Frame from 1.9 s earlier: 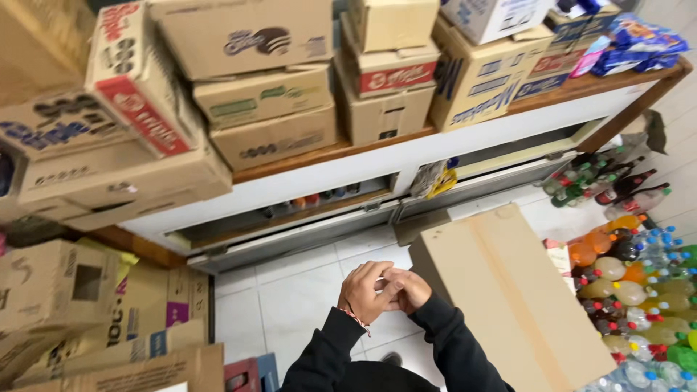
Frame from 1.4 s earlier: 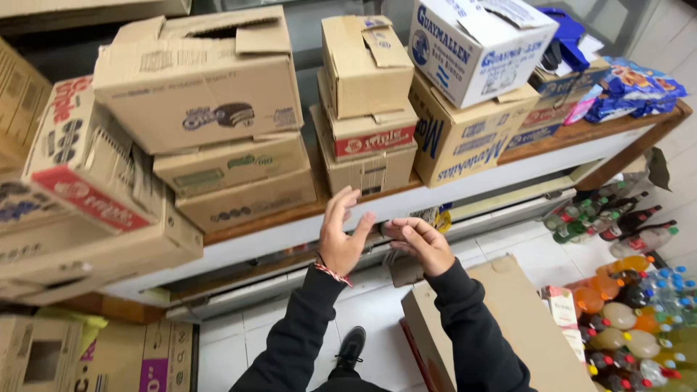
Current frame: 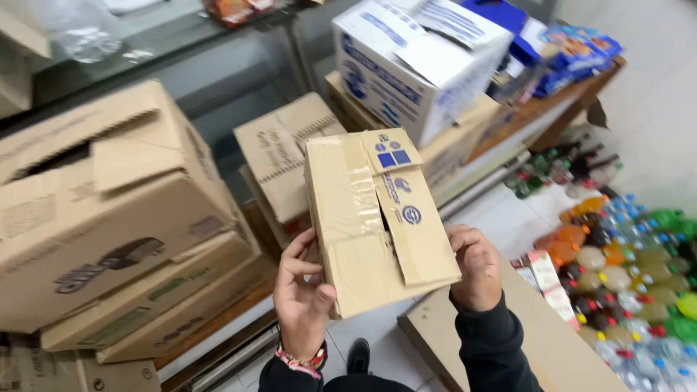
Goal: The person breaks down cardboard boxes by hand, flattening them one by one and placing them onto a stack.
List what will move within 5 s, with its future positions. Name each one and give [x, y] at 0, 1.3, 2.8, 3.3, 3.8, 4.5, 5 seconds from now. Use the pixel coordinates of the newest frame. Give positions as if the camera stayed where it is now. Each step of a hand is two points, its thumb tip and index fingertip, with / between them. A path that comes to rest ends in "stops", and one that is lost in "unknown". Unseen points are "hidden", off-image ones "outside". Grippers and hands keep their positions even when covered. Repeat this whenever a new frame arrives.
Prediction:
small tan 'meta' cardboard box: [379, 220] [538, 374] [539, 370] [534, 365] [544, 362] [545, 360] outside
left hand: [326, 291]/[319, 275] [529, 383]/[524, 337] [520, 366]/[527, 339] [544, 380]/[522, 322] [516, 381]/[544, 381] [490, 341]/[474, 323] [418, 384]/[388, 357]
right hand: [476, 247]/[452, 251] [535, 374]/outside [535, 379]/[587, 388] [534, 383]/[570, 384] outside/[566, 370] outside [526, 378]/[529, 376]

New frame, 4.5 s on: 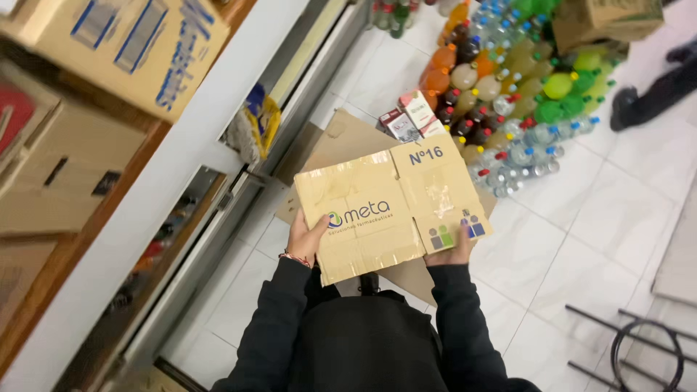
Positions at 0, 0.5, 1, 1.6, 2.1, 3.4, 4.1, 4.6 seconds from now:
small tan 'meta' cardboard box: [390, 207] [324, 272] outside outside outside hidden hidden hidden
cardboard box with red 'triple' label: [20, 111] [20, 111] [20, 111] [20, 111] [20, 111] [20, 111] [37, 131] [138, 183]
left hand: [328, 215]/[317, 203] [258, 289]/[233, 275] outside outside outside [25, 240]/outside outside [36, 309]/outside
right hand: [465, 221]/[446, 211] [368, 232]/[376, 228] [214, 369]/[218, 356] outside outside [95, 191]/[94, 157] [155, 114]/[162, 122] [241, 184]/[222, 144]

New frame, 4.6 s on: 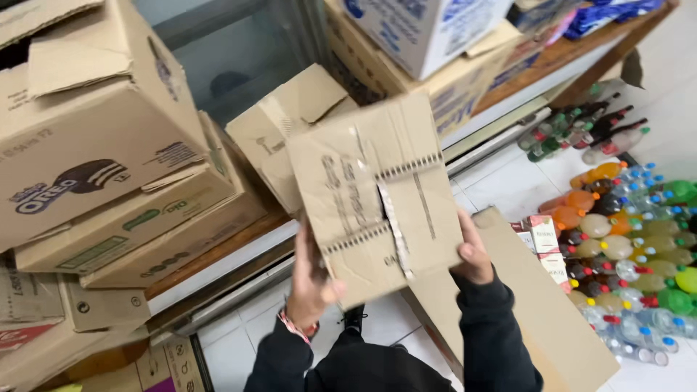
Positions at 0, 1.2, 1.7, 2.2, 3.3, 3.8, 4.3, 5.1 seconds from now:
cardboard box with red 'triple' label: [376, 201] [543, 349] [544, 332] [542, 335] [563, 342] [561, 340] [583, 337] [584, 337]
left hand: [352, 278]/[309, 193] [499, 333]/[495, 296] [519, 340]/[500, 283] [487, 310]/[502, 301] [516, 328]/[521, 293] [535, 339]/[520, 278] [524, 346]/[547, 352] [483, 305]/[474, 290]
right hand: [462, 245]/[451, 203] [515, 351]/[556, 363] [512, 343]/[553, 358] [550, 371]/[555, 355] [514, 340]/[577, 366] [532, 354]/[563, 353] [562, 342]/[545, 336] outside/[621, 360]

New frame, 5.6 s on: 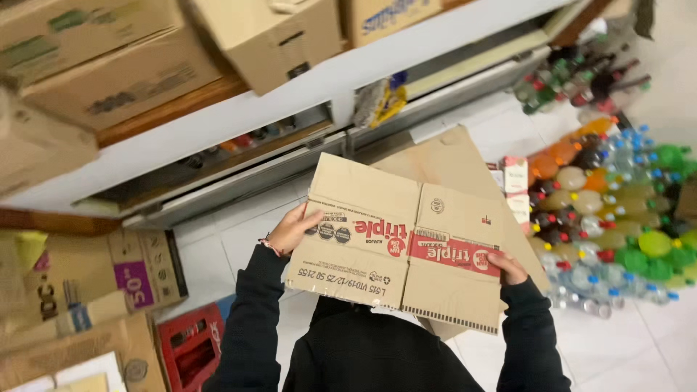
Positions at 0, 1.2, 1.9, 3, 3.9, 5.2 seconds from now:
cardboard box with red 'triple' label: [401, 242] outside outside hidden hidden hidden
brown 'Juleriaque' cardboard box: [274, 38] [274, 38] [274, 38] [274, 38] [304, 105] [474, 238]
left hand: [326, 214]/[328, 202] outside [137, 329]/[133, 322] [244, 87]/[226, 69] [231, 122]/[249, 130] [455, 215]/[458, 193]
right hand: [485, 256]/[481, 235] [138, 366]/[142, 353] [183, 292]/[187, 287] [318, 65]/[338, 45] [367, 148]/[372, 143] [466, 254]/[511, 280]

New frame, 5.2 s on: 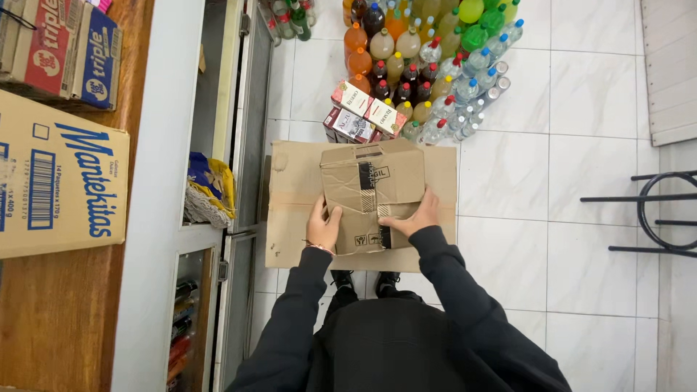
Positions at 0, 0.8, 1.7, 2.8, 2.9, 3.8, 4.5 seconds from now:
brown 'Juleriaque' cardboard box: [372, 196] [364, 209] [368, 202] [376, 185] [376, 185] [375, 197] [383, 194]
left hand: [342, 206]/[326, 187] [366, 197]/[313, 174] [320, 181]/[321, 189] [373, 187]/[307, 157] [388, 187]/[316, 154] [360, 211]/[315, 154] [312, 187]/[312, 175]
right hand: [381, 218]/[425, 185] [373, 227]/[413, 195] [427, 187]/[419, 197] [371, 220]/[442, 173] [372, 221]/[438, 174] [402, 227]/[430, 173] [455, 210]/[453, 173]

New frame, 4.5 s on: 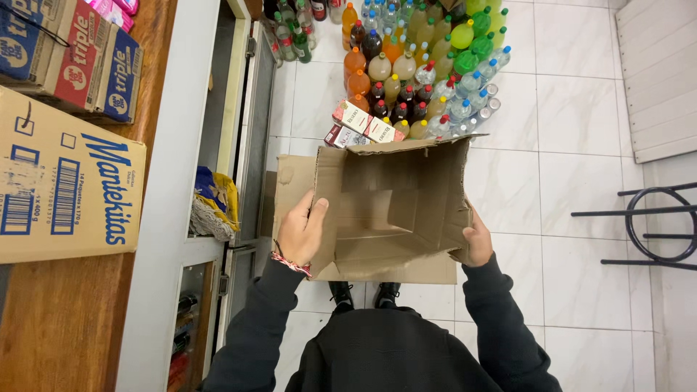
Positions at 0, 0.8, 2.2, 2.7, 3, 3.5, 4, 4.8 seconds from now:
brown 'Juleriaque' cardboard box: [390, 209] [339, 203] [332, 250] outside outside outside outside hidden
left hand: [324, 203]/[322, 191] [274, 217]/[292, 220] [344, 325]/[333, 323] outside outside outside outside outside
right hand: [460, 224]/[456, 189] [417, 261]/[388, 247] [413, 214]/[405, 202] [334, 323]/[329, 317] outside outside outside outside

